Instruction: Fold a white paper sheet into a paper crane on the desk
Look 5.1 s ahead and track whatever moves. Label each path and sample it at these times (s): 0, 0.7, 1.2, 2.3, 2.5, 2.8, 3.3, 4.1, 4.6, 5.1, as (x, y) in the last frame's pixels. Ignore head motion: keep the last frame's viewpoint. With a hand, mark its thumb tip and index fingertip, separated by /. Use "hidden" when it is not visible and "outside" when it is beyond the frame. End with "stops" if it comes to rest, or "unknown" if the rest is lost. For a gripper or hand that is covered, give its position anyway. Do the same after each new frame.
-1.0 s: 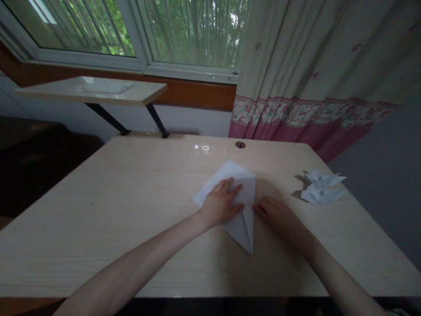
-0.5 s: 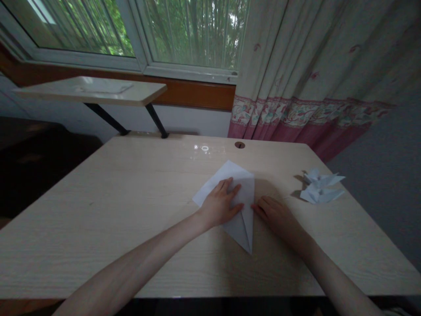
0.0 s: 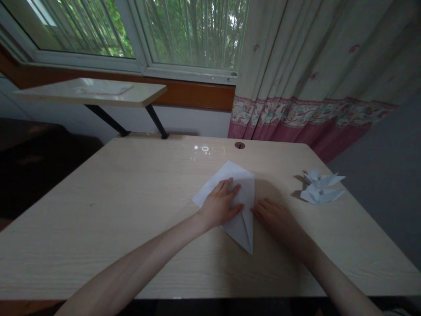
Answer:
right hand: (256, 211)/(255, 214) (256, 231)/(253, 237) (258, 250)/(256, 259) (253, 230)/(245, 211) (254, 230)/(246, 213) (256, 232)/(246, 214) (258, 233)/(248, 214) (264, 245)/(248, 227) (280, 269)/(266, 251) (274, 273)/(259, 254)

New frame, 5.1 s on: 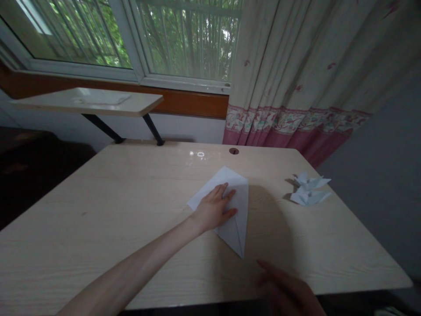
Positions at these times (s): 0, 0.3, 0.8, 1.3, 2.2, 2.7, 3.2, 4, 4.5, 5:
white paper sheet: (226, 205) (224, 207) (222, 209) (221, 208) (221, 209) (221, 208) (230, 211) (238, 226) (232, 225) (223, 220)
left hand: (235, 211)/(235, 192) (232, 215)/(235, 195) (228, 217)/(236, 197) (225, 253)/(237, 240) (226, 254)/(234, 240) (223, 248)/(234, 235) (215, 251)/(226, 239) (222, 258)/(239, 251) (215, 263)/(236, 249) (208, 256)/(231, 246)
right hand: (267, 275)/(253, 257) (255, 236)/(242, 224) (255, 252)/(235, 228) (253, 239)/(236, 227) (252, 229)/(237, 222) (232, 214)/(223, 212) (245, 213)/(233, 215) (273, 273)/(256, 272) (266, 271)/(246, 255) (269, 266)/(245, 247)

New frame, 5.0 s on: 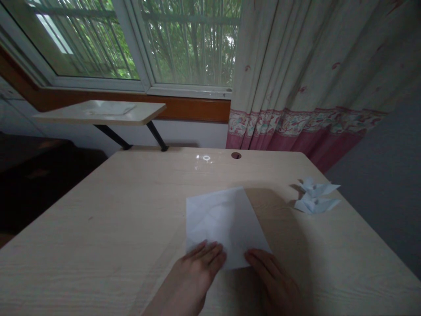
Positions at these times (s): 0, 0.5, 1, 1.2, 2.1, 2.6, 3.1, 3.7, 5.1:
white paper sheet: (223, 227) (228, 214) (227, 213) (227, 213) (225, 217) (221, 215) (220, 212) (224, 207) (225, 206)
left hand: (206, 266)/(231, 255) (218, 230)/(210, 226) (218, 209)/(213, 201) (217, 208)/(213, 205) (214, 212)/(207, 210) (212, 210)/(219, 199) (222, 238)/(235, 229) (223, 234)/(234, 228) (222, 233)/(231, 226)
right hand: (271, 279)/(246, 257) (254, 249)/(252, 251) (255, 244)/(251, 247) (253, 245)/(251, 247) (259, 245)/(254, 250) (250, 246)/(244, 247) (253, 239)/(249, 243) (253, 240)/(248, 235) (242, 263)/(239, 238)

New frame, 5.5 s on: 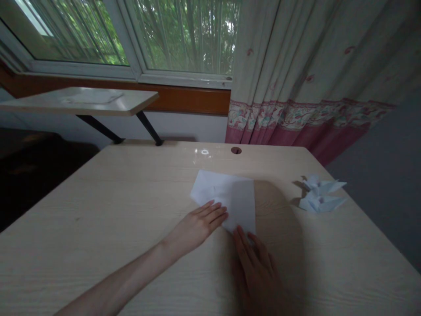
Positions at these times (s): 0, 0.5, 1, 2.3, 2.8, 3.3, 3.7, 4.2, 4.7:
left hand: (217, 224)/(229, 217) (222, 207)/(225, 207) (220, 208)/(223, 195) (221, 206)/(224, 194) (220, 207)/(223, 194) (221, 207)/(222, 194) (221, 207)/(222, 194) (218, 204)/(223, 195) (220, 209)/(223, 195)
right hand: (241, 261)/(235, 233) (219, 256)/(220, 232) (226, 254)/(224, 231) (229, 261)/(226, 238) (238, 275)/(231, 251) (245, 280)/(233, 259) (257, 267)/(240, 252) (229, 247)/(218, 224) (229, 248)/(218, 227)

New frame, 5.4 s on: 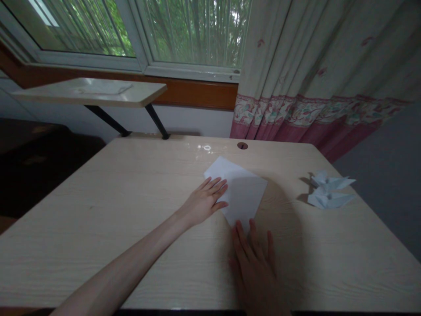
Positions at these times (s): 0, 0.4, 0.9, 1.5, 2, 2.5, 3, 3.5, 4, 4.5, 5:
white paper sheet: (237, 192) (238, 193) (237, 192) (237, 193) (236, 193) (237, 194) (237, 194) (243, 199) (254, 214) (248, 213) (249, 212)
left hand: (227, 204)/(229, 188) (227, 205)/(230, 188) (226, 203)/(227, 200) (227, 208)/(222, 204) (230, 219)/(222, 205) (238, 239)/(230, 209) (246, 254)/(235, 213) (236, 243)/(232, 221) (220, 233)/(230, 215) (211, 236)/(232, 224) (232, 254)/(240, 231)
right hand: (232, 255)/(231, 228) (246, 273)/(237, 246) (251, 269)/(241, 247) (248, 207)/(237, 205) (230, 199)/(233, 201) (230, 200)/(232, 201) (230, 199)/(233, 201) (245, 208)/(240, 213) (252, 229)/(242, 226) (250, 237)/(241, 219) (249, 238)/(241, 220)

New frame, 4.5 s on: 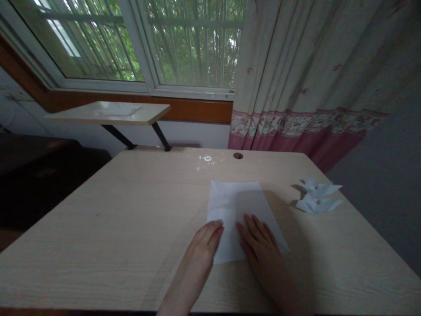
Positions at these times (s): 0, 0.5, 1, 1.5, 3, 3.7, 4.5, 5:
left hand: (208, 241)/(227, 229) (228, 258)/(234, 235) (227, 253)/(234, 240) (229, 253)/(235, 246) (215, 245)/(216, 251) (214, 244)/(217, 246) (215, 242)/(219, 236) (215, 261)/(225, 247)
right hand: (245, 242)/(236, 225) (244, 243)/(236, 225) (258, 255)/(251, 233) (262, 266)/(255, 243) (261, 219)/(260, 221) (268, 249)/(261, 227) (244, 257)/(232, 235) (242, 258)/(232, 236)

